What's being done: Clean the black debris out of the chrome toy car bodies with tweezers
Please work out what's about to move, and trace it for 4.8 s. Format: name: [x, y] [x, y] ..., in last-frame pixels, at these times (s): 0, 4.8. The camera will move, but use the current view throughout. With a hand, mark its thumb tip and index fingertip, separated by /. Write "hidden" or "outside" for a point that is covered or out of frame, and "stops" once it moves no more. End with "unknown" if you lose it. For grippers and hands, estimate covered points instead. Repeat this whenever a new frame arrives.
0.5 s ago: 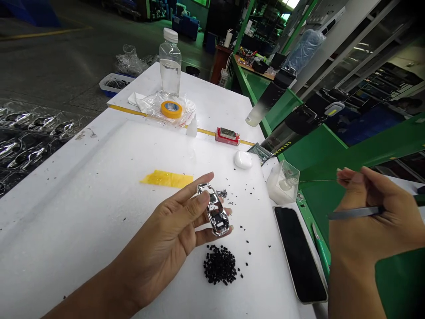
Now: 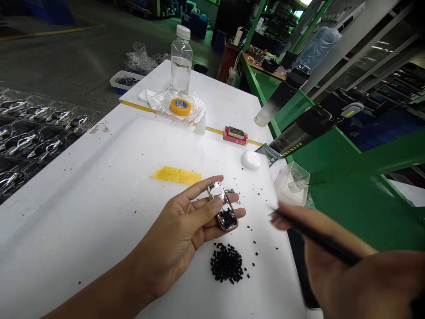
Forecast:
chrome toy car body: [222, 206] [206, 196]
black tweezers: [319, 237] [310, 224]
left hand: [225, 197]/[220, 177] [203, 175]/[205, 174]
right hand: [388, 241]/[292, 203] [259, 209]/[254, 202]

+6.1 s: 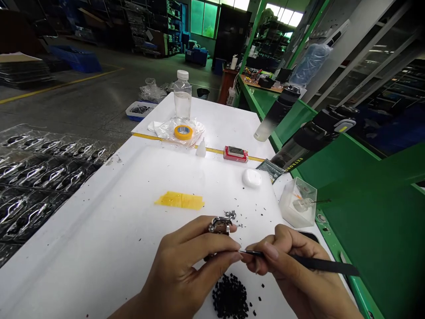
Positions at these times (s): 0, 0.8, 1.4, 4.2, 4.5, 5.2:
chrome toy car body: [220, 227] [222, 226] [219, 229] [226, 258] [218, 248] [218, 251]
black tweezers: [300, 261] [311, 276] [306, 281] hidden hidden [269, 284]
left hand: [237, 249]/[243, 250] [235, 249]/[244, 244] [230, 252]/[241, 242] [229, 233]/[242, 250] [222, 221]/[229, 250] [225, 225]/[231, 256]
right hand: [265, 244]/[273, 265] [268, 255]/[279, 273] [269, 261]/[280, 273] unknown

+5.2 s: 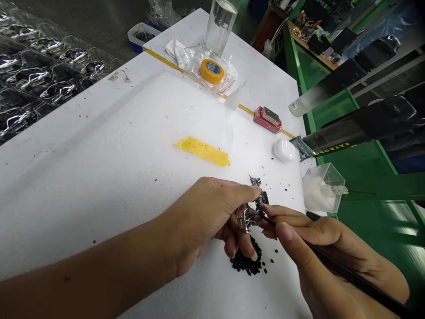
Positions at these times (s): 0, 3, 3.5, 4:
chrome toy car body: [252, 212] [259, 212] [258, 214] [263, 217]
black tweezers: [329, 261] hidden outside hidden
left hand: [266, 187]/[272, 221] [262, 192]/[268, 183] [263, 194]/[261, 181] [276, 198]/[279, 186]

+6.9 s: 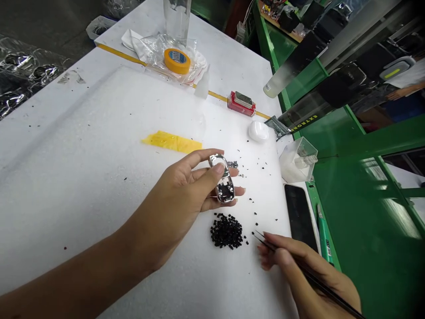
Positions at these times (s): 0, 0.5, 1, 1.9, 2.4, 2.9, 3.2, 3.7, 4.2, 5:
chrome toy car body: [222, 178] [225, 183] [255, 213] [246, 188] hidden hidden hidden hidden [219, 170] [216, 168]
black tweezers: [307, 273] [313, 282] [326, 279] [370, 269] [237, 151] [211, 141] [209, 141] [214, 133] [322, 218] [295, 224]
left hand: [232, 161]/[227, 153] [253, 203]/[252, 203] [278, 250]/[309, 249] [301, 254]/[297, 219] [281, 287]/[267, 281] [267, 261]/[275, 275] [268, 264]/[271, 289] [259, 270]/[266, 281] [219, 148]/[210, 141] [225, 161]/[213, 147]
right hand: [284, 249]/[271, 243] [268, 257]/[273, 270] unknown

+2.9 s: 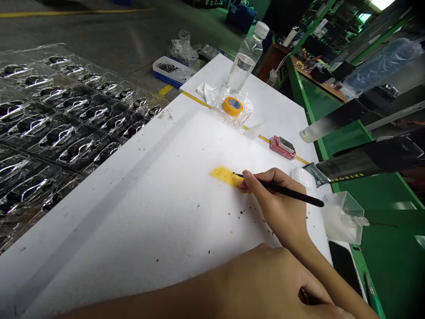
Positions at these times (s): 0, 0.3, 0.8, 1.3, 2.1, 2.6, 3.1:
black tweezers: [279, 189] [277, 189] [285, 184] [416, 306] [383, 302] [379, 303] [379, 304]
left hand: outside outside outside [292, 200]/[269, 184] [295, 212]/[274, 191] [300, 212]/[280, 191] [301, 214]/[280, 192]
right hand: [242, 172]/[248, 183] [241, 172]/[247, 183] [251, 168]/[255, 180] [356, 267]/[368, 281] [323, 251]/[327, 265] [323, 251]/[328, 267] [320, 253]/[330, 266]

